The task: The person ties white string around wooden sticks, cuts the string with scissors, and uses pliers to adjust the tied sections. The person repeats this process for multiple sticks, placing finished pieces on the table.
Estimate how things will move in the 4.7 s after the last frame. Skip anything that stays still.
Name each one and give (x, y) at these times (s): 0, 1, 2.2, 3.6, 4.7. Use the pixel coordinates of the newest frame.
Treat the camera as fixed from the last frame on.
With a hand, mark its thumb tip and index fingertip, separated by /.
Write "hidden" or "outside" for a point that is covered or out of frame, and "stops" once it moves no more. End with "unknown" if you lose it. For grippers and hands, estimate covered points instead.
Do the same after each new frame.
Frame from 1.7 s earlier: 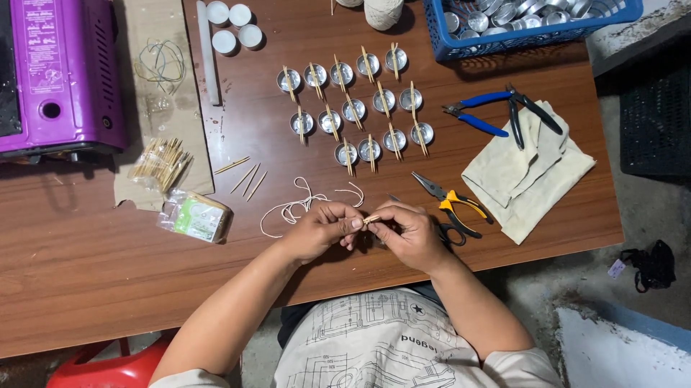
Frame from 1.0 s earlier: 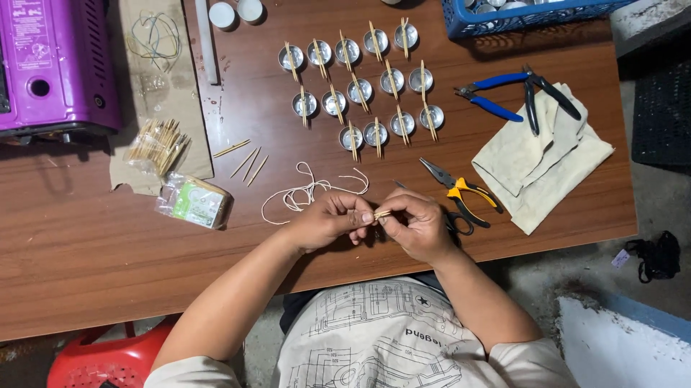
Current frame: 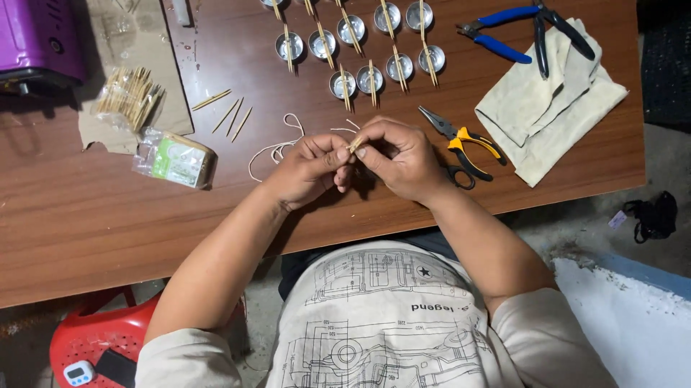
pair of wooden toothpicks with a short white string: (355, 145) (362, 137) (355, 148) (366, 142) (348, 160)
left hand: (349, 150)/(352, 157) (359, 143)/(362, 146) (343, 133)/(338, 117) (345, 144)/(358, 143) (353, 144)/(353, 137)
right hand: (357, 147)/(355, 148) (350, 141)/(348, 142) (353, 147)/(353, 150) (370, 136)/(365, 141) (355, 155)/(356, 162)

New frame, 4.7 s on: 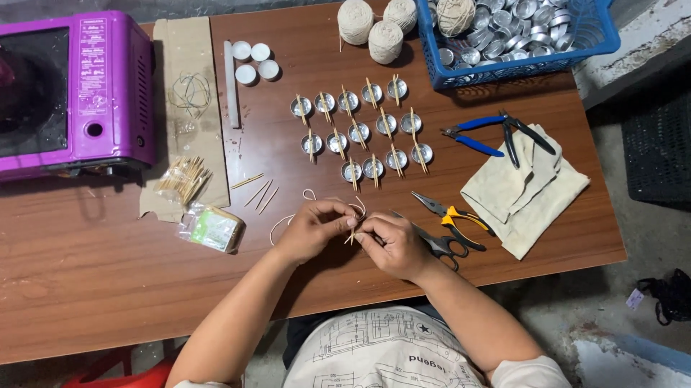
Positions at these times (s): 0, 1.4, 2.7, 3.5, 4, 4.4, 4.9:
pair of wooden toothpicks with a short white string: (353, 234) (362, 217) (358, 208) (359, 211) (367, 217) (370, 217) (372, 223)
left hand: (357, 221)/(358, 216) (365, 229)/(365, 229) (359, 219)/(359, 217) (359, 219)/(360, 222) (367, 228)/(365, 230) stops
right hand: (359, 230)/(360, 236) (366, 216)/(365, 219) (360, 219)/(360, 221) (366, 219)/(366, 224) (373, 216)/(368, 217) (369, 219)/(369, 224) (377, 221)/(376, 224)

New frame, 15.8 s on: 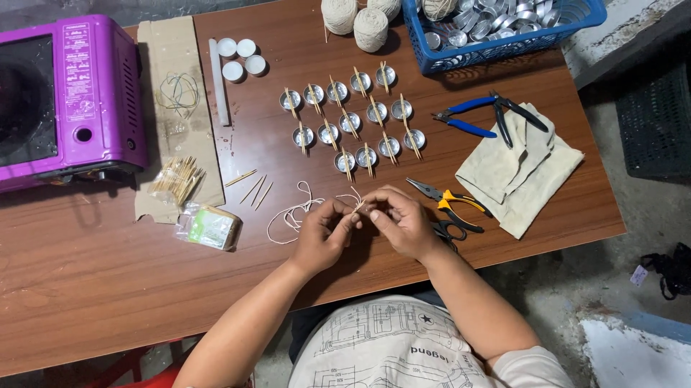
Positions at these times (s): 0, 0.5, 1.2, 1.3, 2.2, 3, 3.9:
right hand: (368, 211)/(362, 206) (361, 214)/(359, 214) (367, 210)/(368, 214) (368, 211)/(370, 215) (374, 211)/(377, 213) (360, 212)/(361, 213) (358, 215)/(360, 220)

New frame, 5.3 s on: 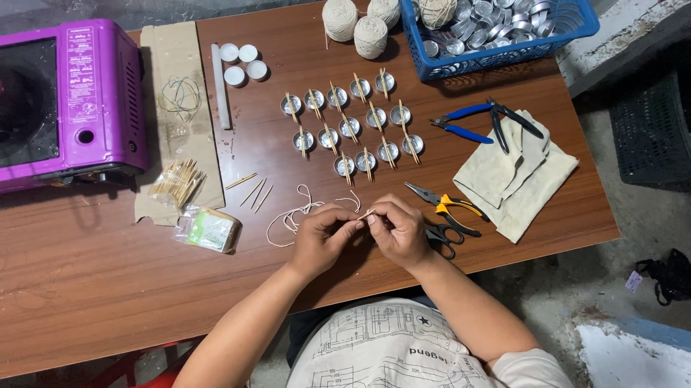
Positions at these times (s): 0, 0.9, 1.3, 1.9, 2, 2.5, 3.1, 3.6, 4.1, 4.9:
pair of wooden toothpicks with a short white string: (364, 216) (360, 212) (362, 215) (351, 209) (351, 208) (353, 207) stops
left hand: (362, 224)/(360, 218) (354, 217)/(354, 217) (359, 219)/(359, 220) (349, 213)/(349, 214) (346, 212)/(347, 212) (350, 213)/(349, 212) (357, 218)/(355, 220) (361, 220)/(358, 219) (356, 218)/(358, 213) (353, 218)/(354, 214)
right hand: (371, 212)/(369, 217) (362, 216)/(365, 217) (364, 219)/(365, 218) (372, 209)/(368, 219) (371, 208)/(367, 217) (374, 213)/(374, 195) (354, 223)/(354, 217) (358, 224)/(362, 227) (357, 224)/(361, 230) (470, 225)/(457, 202)

